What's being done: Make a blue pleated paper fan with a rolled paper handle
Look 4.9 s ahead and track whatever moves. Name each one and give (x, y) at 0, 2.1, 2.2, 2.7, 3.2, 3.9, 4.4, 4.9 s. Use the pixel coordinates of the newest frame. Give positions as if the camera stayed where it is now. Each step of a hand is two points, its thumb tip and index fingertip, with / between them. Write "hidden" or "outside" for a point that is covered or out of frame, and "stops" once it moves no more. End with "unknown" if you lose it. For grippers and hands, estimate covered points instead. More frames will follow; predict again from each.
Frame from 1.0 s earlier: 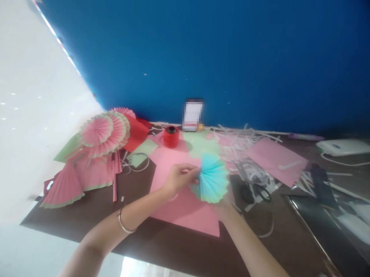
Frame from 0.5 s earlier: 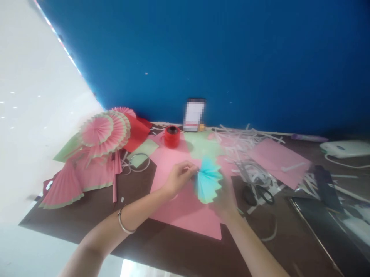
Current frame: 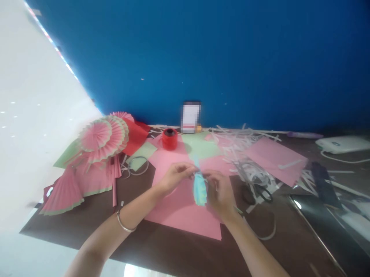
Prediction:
blue pleated paper fan: (199, 185) (186, 182) (185, 183) (187, 185) (187, 187) (186, 196) (194, 190) (194, 191)
right hand: (209, 176)/(203, 179) (202, 177)/(198, 176) (201, 177)/(198, 178) (198, 179)/(197, 185) (203, 181)/(199, 184) (202, 184)/(199, 188) (205, 179)/(203, 180) (201, 181)/(198, 180)

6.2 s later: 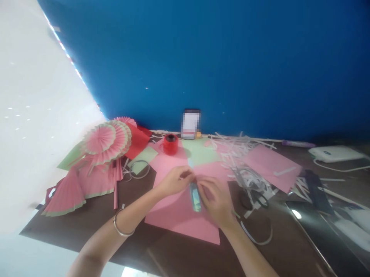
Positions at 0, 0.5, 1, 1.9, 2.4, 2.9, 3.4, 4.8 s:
left hand: (194, 175)/(194, 180) (194, 178)/(196, 182) (195, 178)/(195, 184) (196, 178)/(195, 183) (197, 179)/(197, 184) (195, 177)/(195, 182) (193, 177)/(194, 182) (192, 169)/(189, 174)
right hand: (201, 186)/(197, 184) (203, 183)/(199, 184) (198, 182)/(199, 184) (197, 182)/(198, 185) (199, 184)/(199, 187) (200, 180)/(202, 181) stops

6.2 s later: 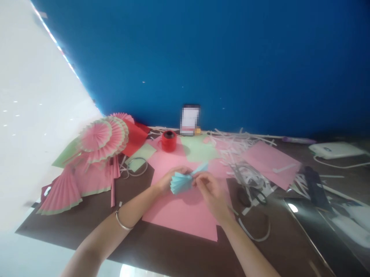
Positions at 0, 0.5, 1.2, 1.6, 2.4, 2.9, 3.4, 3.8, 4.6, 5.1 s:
blue pleated paper fan: (186, 180) (191, 184) (187, 183) (187, 178) (187, 176) (186, 175) (188, 175) (190, 173) (181, 163) (179, 161)
left hand: (187, 169)/(193, 174) (191, 178)/(190, 179) (187, 169)/(186, 175) (185, 169)/(191, 173) (184, 168)/(183, 171) (186, 171)/(185, 172) (185, 169)/(183, 168) (188, 174)/(189, 168) (174, 171)/(176, 163) (174, 168)/(177, 166)
right hand: (197, 179)/(196, 182) (198, 177)/(197, 179) (199, 177)/(197, 183) (201, 178)/(198, 182) (193, 181)/(192, 179) (194, 181)/(192, 176) (198, 175)/(202, 169) (199, 175)/(203, 170) (205, 176)/(207, 176) (207, 175)/(205, 178)

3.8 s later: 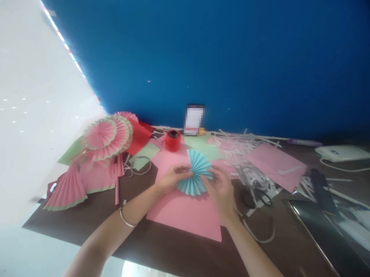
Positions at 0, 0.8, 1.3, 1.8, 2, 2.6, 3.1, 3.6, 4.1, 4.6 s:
blue pleated paper fan: (195, 173) (186, 163) stops
left hand: (193, 174)/(193, 168) (178, 171)/(180, 163) (177, 168)/(180, 166) (189, 175)/(192, 174) (189, 177)/(192, 176) (185, 177)/(189, 178) (184, 171)/(185, 172) (179, 163)/(179, 163) (180, 169)/(182, 166) (182, 166)/(182, 165)
right hand: (204, 176)/(208, 171) (210, 177)/(211, 177) (212, 176)/(210, 178) (202, 182)/(194, 177) (203, 181)/(196, 179) (202, 181)/(196, 180) (206, 179)/(202, 179) (213, 176)/(209, 177) (213, 174)/(208, 174) (210, 173)/(207, 173)

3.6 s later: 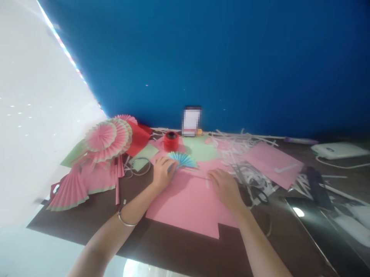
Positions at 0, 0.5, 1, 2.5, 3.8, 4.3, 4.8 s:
blue pleated paper fan: (182, 160) (182, 160) (183, 161) (184, 161) (189, 161) stops
left hand: (177, 163)/(177, 163) (179, 168)/(180, 165) (180, 166)/(180, 165) (179, 167)/(181, 168) (175, 168)/(176, 168) (174, 168)/(176, 168) (181, 177)/(185, 177)
right hand: (211, 175)/(206, 176) (211, 173)/(206, 173) (208, 172)/(205, 172) (198, 172)/(195, 171) (200, 177)/(198, 179) stops

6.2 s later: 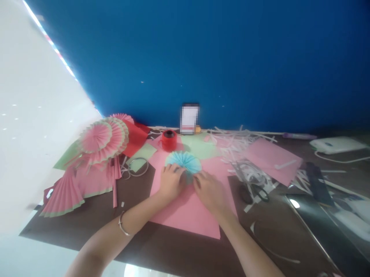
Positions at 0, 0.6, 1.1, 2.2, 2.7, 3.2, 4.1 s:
blue pleated paper fan: (184, 164) (183, 168) (183, 165) (148, 164) (149, 170) (144, 166) (144, 168)
thin pink rolled paper handle: hidden hidden (200, 174) (176, 183) (177, 186) (210, 188) (196, 188)
left hand: (182, 176)/(186, 173) (189, 175)/(190, 174) (185, 168)/(186, 171) (154, 169)/(157, 172) (159, 172)/(157, 176) (153, 168)/(155, 165) (188, 181)/(189, 177)
right hand: (198, 178)/(195, 179) (201, 177)/(196, 175) (204, 176)/(198, 173) (184, 188)/(179, 181) (184, 188)/(182, 190) (215, 193)/(212, 194) (205, 204)/(201, 202)

